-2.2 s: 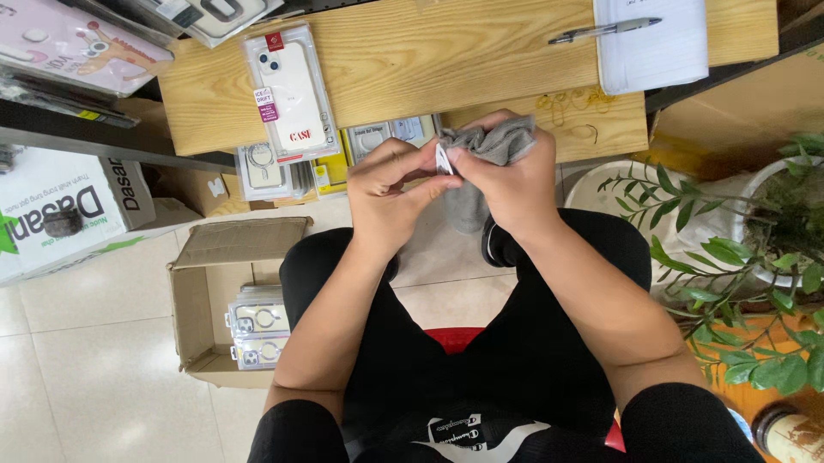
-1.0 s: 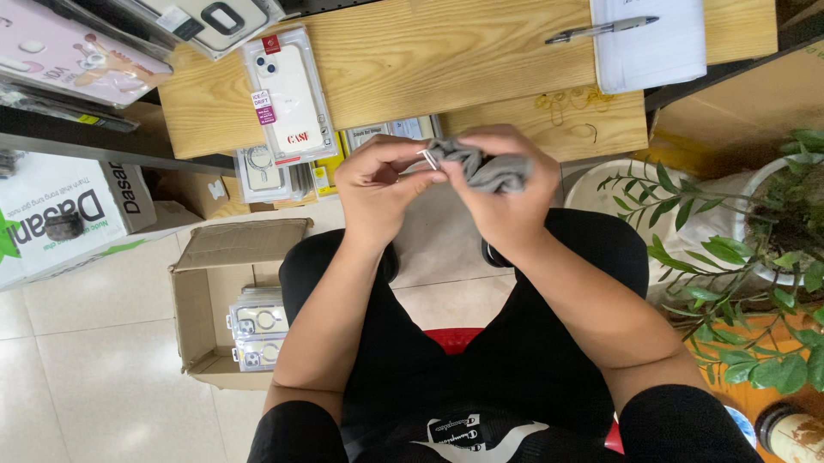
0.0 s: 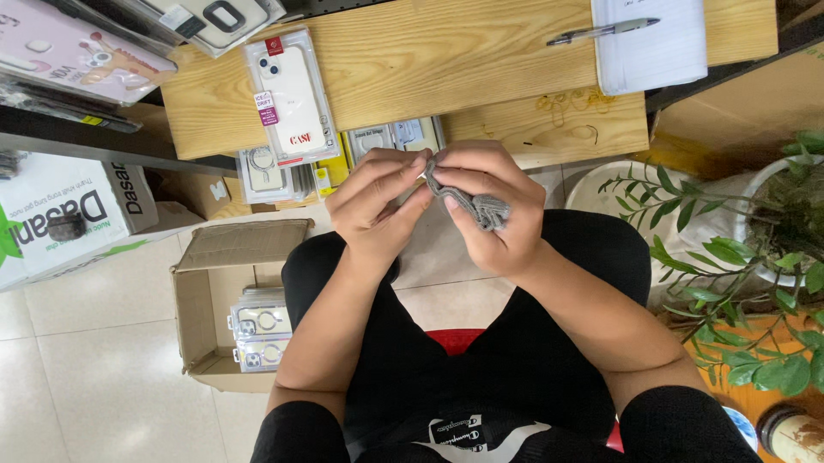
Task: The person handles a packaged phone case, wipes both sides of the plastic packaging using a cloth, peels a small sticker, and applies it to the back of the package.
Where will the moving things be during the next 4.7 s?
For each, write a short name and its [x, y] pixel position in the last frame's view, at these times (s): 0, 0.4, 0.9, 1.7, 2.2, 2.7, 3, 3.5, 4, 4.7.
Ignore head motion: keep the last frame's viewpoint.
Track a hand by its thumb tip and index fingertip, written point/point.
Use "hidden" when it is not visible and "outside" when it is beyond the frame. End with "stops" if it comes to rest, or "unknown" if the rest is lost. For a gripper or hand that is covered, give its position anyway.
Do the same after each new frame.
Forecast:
gray cleaning cloth: [469, 202] [469, 198] [480, 197] [488, 206] [487, 200] [508, 162] [478, 181] [478, 172] [470, 159] [470, 161]
small white plastic hang tab: [424, 174] [424, 178] [430, 184] [430, 193] [430, 188] [417, 176] [420, 165] [430, 160] [436, 157] [431, 149]
left hand: [440, 176]/[425, 163] [440, 174]/[425, 157] [445, 193]/[427, 170] [448, 212]/[422, 174] [446, 211]/[422, 173] [429, 201]/[404, 156] [442, 192]/[416, 148] [448, 178]/[421, 136] [450, 168]/[425, 130] [443, 167]/[419, 126]
right hand: [450, 188]/[435, 176] [450, 182]/[434, 173] [458, 188]/[442, 185] [461, 196]/[447, 198] [455, 192]/[443, 196] [495, 151]/[477, 139] [455, 170]/[441, 156] [447, 161]/[435, 153] stops

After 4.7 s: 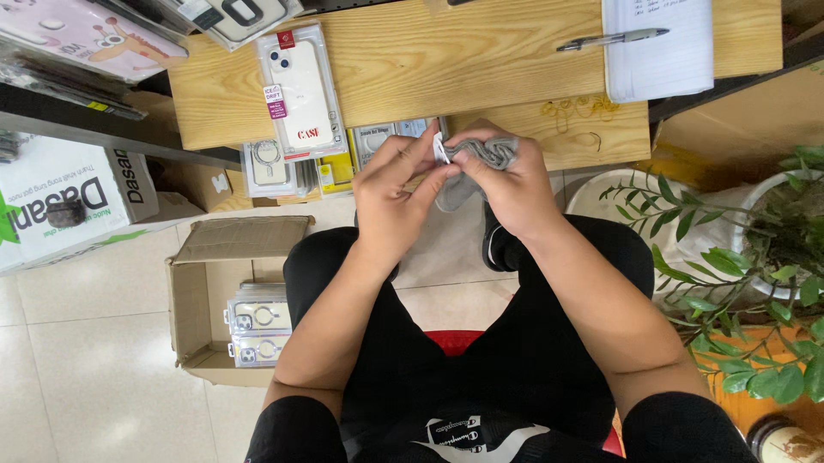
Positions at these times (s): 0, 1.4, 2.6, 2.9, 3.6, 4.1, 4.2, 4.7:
gray cleaning cloth: [479, 161] [473, 134] [510, 97] [493, 76] [512, 69] stops
small white plastic hang tab: [440, 148] [404, 122] [392, 114] [385, 116] [395, 117] [423, 133] [428, 131] [448, 109]
left hand: [452, 166]/[430, 124] [402, 132]/[379, 106] [387, 121]/[377, 112] [382, 120]/[373, 113] [392, 120]/[383, 112] [416, 121]/[412, 121] [418, 125]/[416, 125] [348, 106]/[268, 69]
right hand: [453, 155]/[446, 147] [482, 111]/[473, 107] [535, 58]/[540, 58] [523, 56]/[525, 60] [542, 89]/[538, 99] [433, 146]/[434, 128] [435, 143]/[437, 127] [465, 126]/[470, 111]

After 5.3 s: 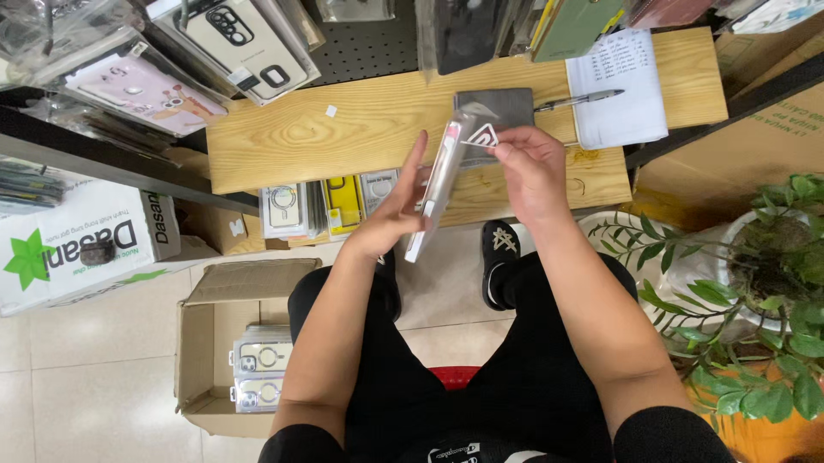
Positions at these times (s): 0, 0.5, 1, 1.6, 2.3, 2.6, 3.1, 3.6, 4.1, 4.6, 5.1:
small white plastic hang tab: [482, 136] [457, 158] [444, 165] [442, 185] [443, 177] [457, 156] [454, 139] [449, 154] [433, 158] [432, 147] [431, 151]
packaged white phone case: [434, 190] [446, 211] [441, 204] [444, 205] [443, 198] [442, 212] [449, 219] [442, 224] [427, 229] [432, 232] [433, 237]
left hand: [438, 226]/[423, 133] [433, 196]/[432, 157] [440, 188]/[434, 188] [431, 198]/[422, 199] [424, 192]/[423, 188] [444, 194]/[435, 168] [420, 182]/[435, 166] [428, 210]/[448, 154] [433, 216]/[433, 145] [415, 181]/[436, 152] [405, 173]/[443, 160]
right hand: [493, 147]/[496, 136] [479, 156]/[473, 156] [470, 162]/[470, 170] [464, 192]/[467, 176] [471, 178]/[469, 176] [480, 162]/[484, 153] [472, 162]/[469, 155] [470, 178]/[462, 179] [452, 180]/[444, 176] [448, 174]/[442, 170] [440, 181]/[438, 175]

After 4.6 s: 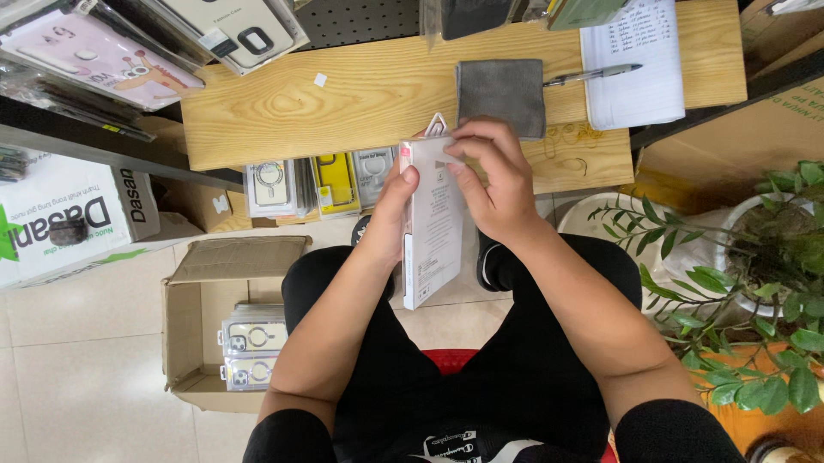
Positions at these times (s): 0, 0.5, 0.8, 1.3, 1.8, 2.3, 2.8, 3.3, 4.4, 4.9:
gray cleaning cloth: [501, 96] [501, 96] [501, 96] [501, 96] [501, 96] [501, 96] [501, 96] [500, 102] [442, 161] [380, 256]
small white plastic hang tab: [436, 126] [435, 130] [440, 128] [459, 135] [451, 134] [384, 121] [392, 114] [322, 90] hidden [319, 77]
packaged white phone case: [434, 221] [435, 225] [435, 222] [434, 230] [427, 222] [395, 211] [407, 211] [367, 170] [433, 217] [347, 154]
left hand: [418, 165]/[439, 130] [405, 154]/[446, 139] [414, 167]/[444, 145] [438, 183]/[449, 130] [416, 176]/[433, 121] [332, 158]/[416, 125] [325, 153]/[424, 116] [284, 134]/[361, 89] [380, 135]/[444, 125] [276, 113]/[356, 84]
right hand: [454, 158]/[448, 153] [446, 165]/[443, 158] [446, 171]/[453, 141] [453, 174]/[451, 141] [469, 155]/[476, 121] [500, 151]/[478, 148] [498, 140]/[486, 130] [507, 120]/[511, 138] [400, 214]/[389, 156] [378, 300]/[338, 275]

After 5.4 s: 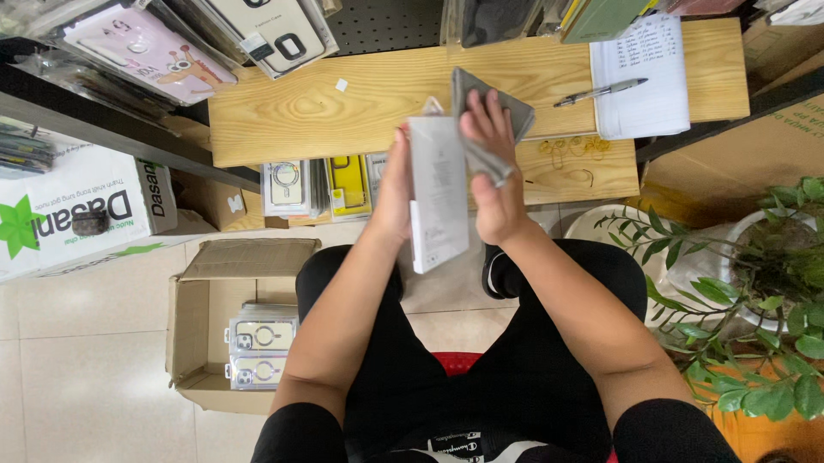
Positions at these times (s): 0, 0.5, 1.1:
gray cleaning cloth: [489, 122] [406, 213] [416, 216]
small white plastic hang tab: [433, 107] [372, 86] [335, 63]
packaged white phone case: [439, 193] [390, 158] [377, 137]
left hand: [400, 123]/[443, 118] [331, 120]/[392, 96] [355, 141]/[284, 102]
right hand: [481, 174]/[465, 114] [384, 276]/[357, 239] [428, 205]/[433, 165]

